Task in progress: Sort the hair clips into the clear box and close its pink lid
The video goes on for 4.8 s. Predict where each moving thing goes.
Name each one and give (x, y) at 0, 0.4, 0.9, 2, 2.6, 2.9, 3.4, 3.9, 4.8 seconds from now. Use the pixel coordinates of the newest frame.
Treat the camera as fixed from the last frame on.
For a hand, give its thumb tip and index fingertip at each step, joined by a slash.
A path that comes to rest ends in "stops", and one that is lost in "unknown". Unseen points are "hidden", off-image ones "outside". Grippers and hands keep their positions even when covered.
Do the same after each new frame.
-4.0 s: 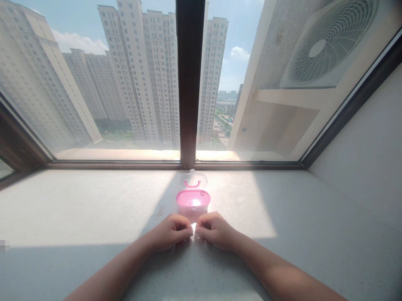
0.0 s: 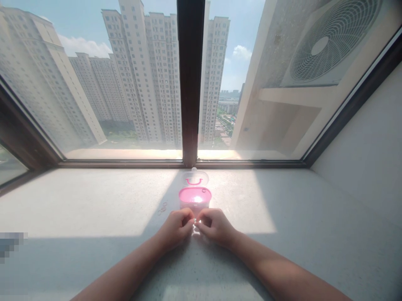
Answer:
small thin hair tie: (195, 222) (195, 221) (196, 220) (197, 219) (198, 220) (198, 220) (198, 218) (208, 191) hidden
left hand: (193, 222)/(192, 227) (194, 221)/(192, 227) (196, 222)/(193, 227) (198, 221)/(196, 225) (197, 222)/(199, 225) (197, 221)/(198, 228) (198, 221)/(202, 217) (198, 237)/(200, 239) (184, 218)/(182, 224)
right hand: (198, 225)/(199, 227) (198, 223)/(199, 225) (200, 222)/(199, 224) (197, 219)/(201, 223) (196, 221)/(199, 223) (199, 222)/(199, 224) (200, 222)/(199, 224) (212, 193)/(211, 196) (210, 203)/(207, 204)

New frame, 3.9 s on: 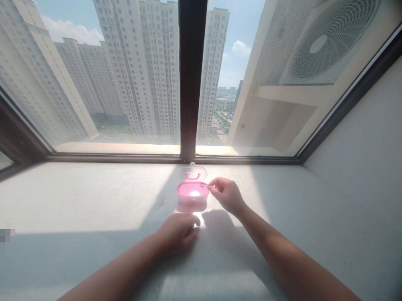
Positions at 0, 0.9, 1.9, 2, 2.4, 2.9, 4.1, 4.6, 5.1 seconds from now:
small pink hair tie: (158, 207) hidden (159, 205) (159, 205) (161, 205) (175, 211) (191, 221) stops
left hand: (195, 231)/(197, 232) (182, 212)/(180, 218) (160, 204)/(157, 206) (159, 204)/(157, 206) (161, 203)/(158, 208) (176, 212)/(171, 213) (190, 222)/(188, 221) (189, 223)/(188, 225) (188, 229)/(186, 229)
right hand: (210, 188)/(209, 191) (208, 198)/(205, 198) (204, 217)/(202, 221) (204, 217)/(202, 221) (204, 217)/(201, 221) (198, 225)/(200, 227) (198, 224)/(194, 227) (197, 224)/(197, 228) (197, 223)/(198, 226)

